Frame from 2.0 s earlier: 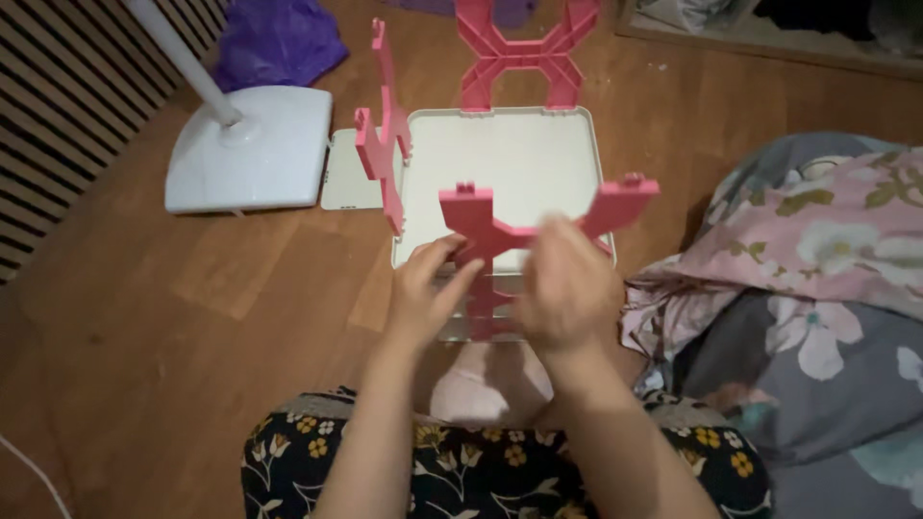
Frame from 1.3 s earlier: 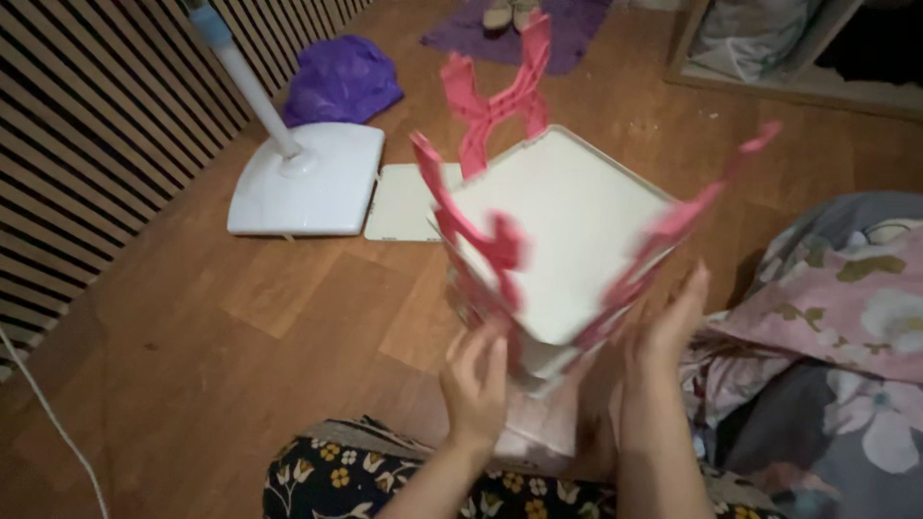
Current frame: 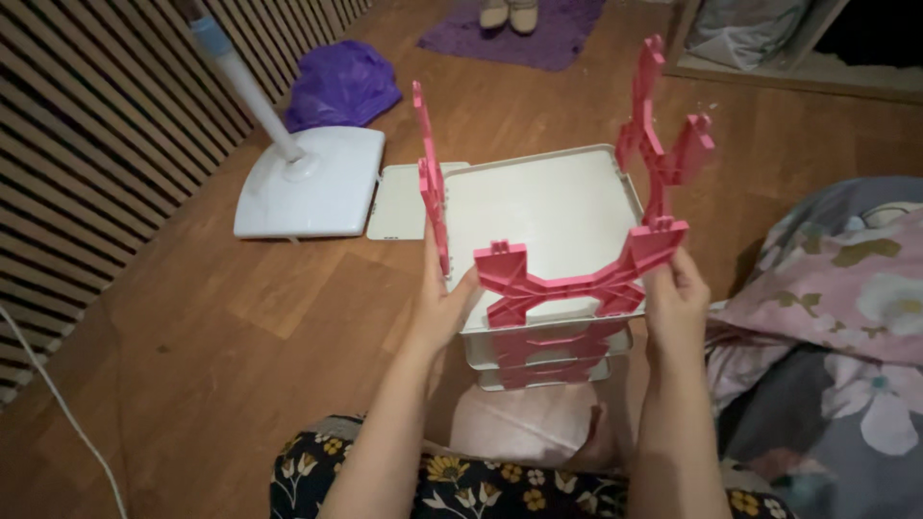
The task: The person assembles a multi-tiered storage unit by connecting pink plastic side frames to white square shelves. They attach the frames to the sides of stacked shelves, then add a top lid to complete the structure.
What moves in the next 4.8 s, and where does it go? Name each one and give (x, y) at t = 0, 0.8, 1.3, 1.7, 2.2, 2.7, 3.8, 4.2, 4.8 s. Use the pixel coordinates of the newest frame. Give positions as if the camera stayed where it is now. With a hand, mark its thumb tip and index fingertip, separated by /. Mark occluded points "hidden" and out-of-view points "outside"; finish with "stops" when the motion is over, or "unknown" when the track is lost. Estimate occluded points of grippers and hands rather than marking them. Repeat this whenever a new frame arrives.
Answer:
pink and white tiered storage rack: (545, 271) (530, 255) (569, 229) (605, 221) (605, 221) (605, 221) (605, 221) (605, 221) (617, 213)
white square lid: (407, 202) (407, 202) (407, 202) (410, 183) (415, 239) (385, 327) (450, 350) (424, 321) (344, 214)
left hand: (479, 265)/(434, 209) (408, 288)/(399, 291) (447, 266)/(441, 254) (459, 251)/(451, 230) (470, 278)/(470, 275) (445, 331)/(425, 324) (415, 358)/(397, 369) (371, 317)/(372, 338) (278, 283)/(303, 275)
right hand: (651, 247)/(648, 229) (461, 357)/(435, 333) (510, 330)/(500, 314) (529, 322)/(547, 309) (551, 297)/(567, 288) (597, 288)/(606, 276) (477, 385)/(497, 349) (484, 337)/(495, 315) (591, 249)/(624, 230)

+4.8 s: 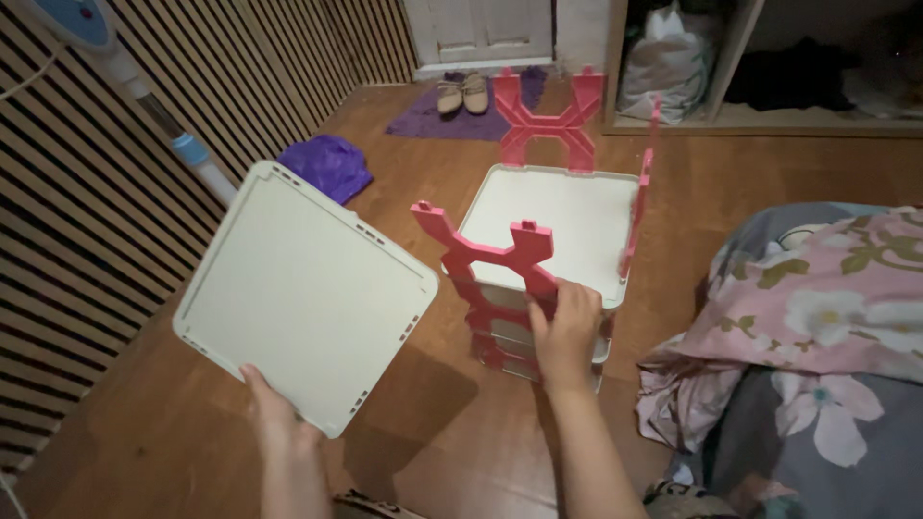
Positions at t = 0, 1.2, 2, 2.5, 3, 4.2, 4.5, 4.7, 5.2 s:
pink and white tiered storage rack: (548, 267) (457, 350) (452, 357) (460, 354) (454, 364) (466, 360) stops
white square lid: (306, 296) (395, 190) (409, 211) (416, 216) (381, 198) (255, 184) (342, 193) (390, 180) (411, 216)
left hand: (243, 368)/(271, 357) (259, 244)/(294, 235) (268, 247)/(304, 235) (273, 245)/(310, 235) (243, 248)/(277, 231) (329, 312)/(293, 309) (401, 320)/(382, 297) (283, 343)/(263, 306) (298, 344)/(272, 306)
right hand: (529, 302)/(554, 282) (475, 345)/(499, 338) (412, 380)/(432, 352) (383, 401)/(393, 357) (436, 370)/(450, 342) (450, 364)/(468, 289) (502, 274)/(509, 226) (545, 242)/(545, 200) (557, 239)/(555, 206)

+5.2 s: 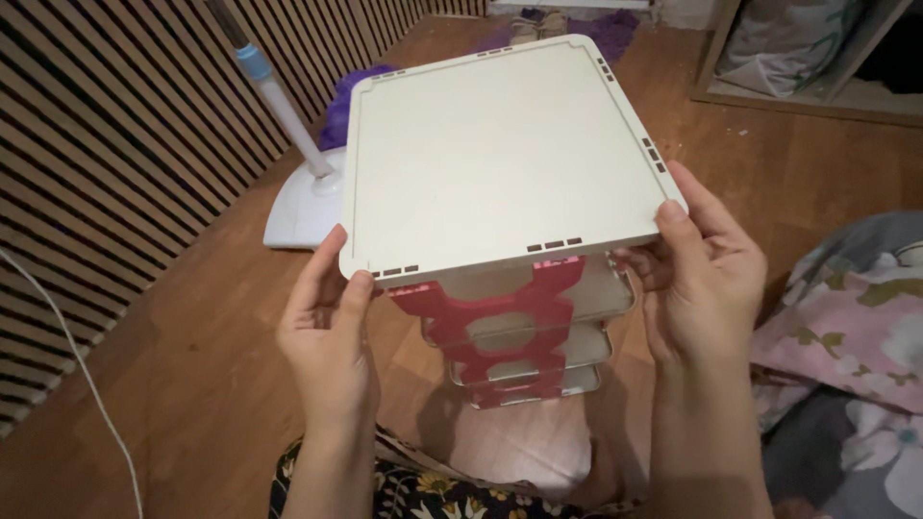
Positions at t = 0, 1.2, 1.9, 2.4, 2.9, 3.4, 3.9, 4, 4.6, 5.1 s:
pink and white tiered storage rack: (519, 324) (519, 324) (519, 324) (519, 324) (528, 308) (476, 298) (460, 299) (462, 294) (513, 312) (514, 306)
white square lid: (498, 156) (500, 162) (490, 161) (492, 154) (509, 163) (451, 155) (430, 164) (426, 154) (477, 174) (476, 160)
left hand: (364, 274)/(340, 231) (375, 279)/(354, 240) (379, 285)/(356, 243) (387, 275)/(365, 233) (437, 321)/(402, 286) (321, 261)/(303, 235) (458, 337)/(408, 307) (448, 316)/(410, 279) (405, 286)/(397, 257) (385, 279)/(371, 257)
right hand: (668, 204)/(668, 166) (675, 224)/(701, 206) (368, 132)/(397, 207) (550, 86)/(536, 158) (703, 260)/(686, 252) (524, 344)/(525, 334) (470, 306)/(522, 234) (475, 295)/(507, 225) (440, 324)/(436, 296) (443, 320)/(437, 284)

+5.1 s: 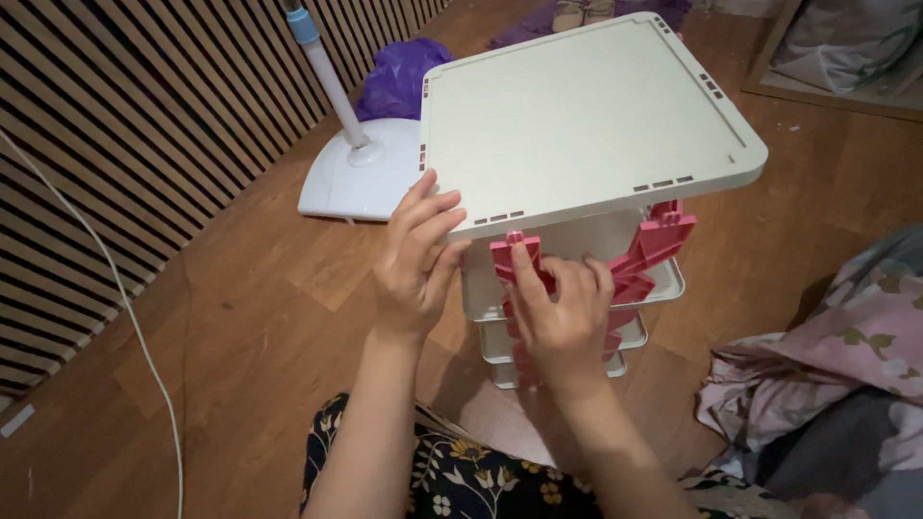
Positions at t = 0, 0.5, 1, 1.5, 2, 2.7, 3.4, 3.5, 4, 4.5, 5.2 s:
pink and white tiered storage rack: (570, 281) (571, 283) (550, 290) (564, 285) (568, 289) (557, 287) (530, 284) (530, 284) (527, 280) (529, 282) (540, 297)
white square lid: (574, 123) (579, 125) (577, 124) (575, 126) (572, 137) (568, 135) (528, 142) (529, 144) (526, 139) (527, 139) (516, 151)
left hand: (467, 238)/(459, 214) (475, 241)/(468, 217) (478, 240)/(472, 214) (479, 238)/(479, 214) (588, 268)/(578, 215) (607, 277)/(564, 211) (497, 232)/(506, 216) (491, 230)/(500, 218) (489, 224)/(494, 215) (488, 230)/(493, 221) (495, 254)/(503, 244)
right hand: (512, 284)/(516, 246) (512, 283)/(514, 246) (567, 181)/(567, 236) (800, 183)/(730, 249) (617, 266)/(626, 241) (884, 228)/(831, 262) (551, 271)/(596, 213) (554, 270)/(594, 212) (550, 263)/(585, 211) (546, 268)/(582, 212) (709, 102)/(685, 174)

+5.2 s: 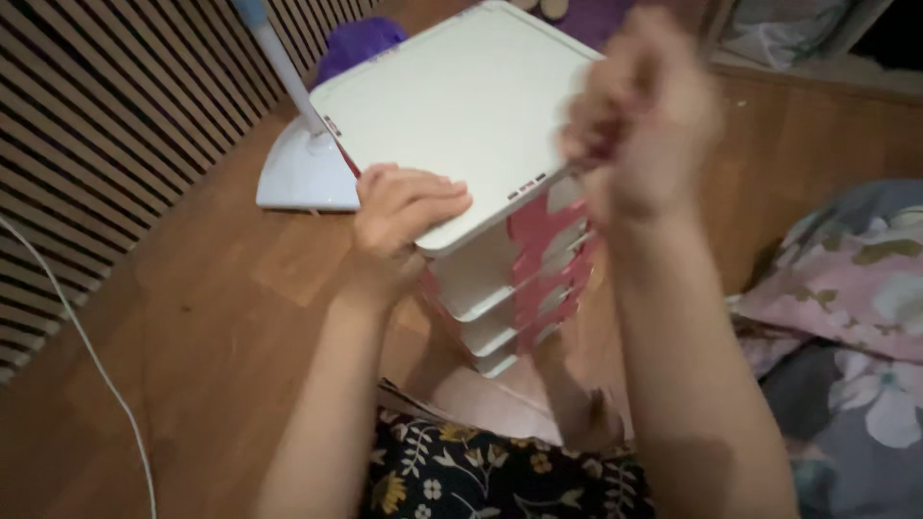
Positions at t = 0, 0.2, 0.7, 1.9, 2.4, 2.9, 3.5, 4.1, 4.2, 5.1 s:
pink and white tiered storage rack: (505, 267) (500, 262) (492, 243) (518, 263) (519, 265) (517, 266) (516, 269) (517, 269) (518, 268) (493, 258)
white square lid: (469, 112) (471, 122) (460, 97) (505, 97) (508, 101) (508, 103) (506, 99) (514, 95) (517, 95) (474, 88)
left hand: (456, 224)/(462, 213) (424, 218)/(432, 204) (457, 244)/(424, 181) (506, 187)/(519, 159) (504, 188)/(518, 162) (503, 191)/(519, 165) (503, 189)/(514, 164) (504, 189)/(518, 160) (506, 190)/(519, 163) (511, 207)/(516, 169)
right hand: (657, 51)/(638, 127) (731, 149)/(708, 171) (568, 220)/(567, 209) (553, 239)/(544, 234) (552, 237)/(547, 234) (550, 238)/(548, 233) (543, 238)/(547, 230) (544, 240)/(548, 234) (544, 242)/(548, 232) outside/(563, 71)

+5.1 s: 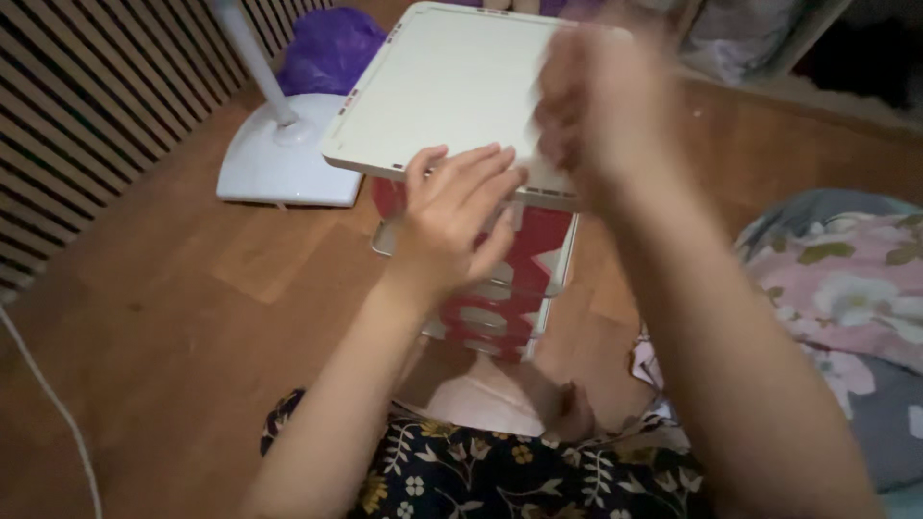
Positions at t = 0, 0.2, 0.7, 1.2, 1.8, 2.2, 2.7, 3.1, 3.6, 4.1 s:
pink and white tiered storage rack: (490, 259) (459, 256) (490, 239) (555, 224) (498, 225) (446, 226) (515, 201) (591, 189) (595, 198) (556, 203)
white square lid: (476, 94) (446, 92) (522, 86) (667, 72) (698, 197) (559, 298) (580, 299) (575, 308) (573, 314) (543, 315)
left hand: (508, 210)/(514, 173) (496, 213)/(496, 165) (398, 302)/(403, 308) (426, 308)/(433, 321) (288, 234)/(276, 229) (351, 168)/(338, 149) (641, 129)/(660, 63) (738, 158)/(776, 89) (497, 196)/(499, 195) (500, 257)/(495, 266)
right hand: (558, 6)/(573, 81) (574, 19)/(594, 83) (525, 185)/(501, 140) (704, 202)/(682, 172) (698, 288)/(694, 303) (551, 309)/(546, 305) (666, 277)/(670, 275) (591, 282)/(621, 263) (573, 275)/(616, 251) (658, 259)/(641, 250)

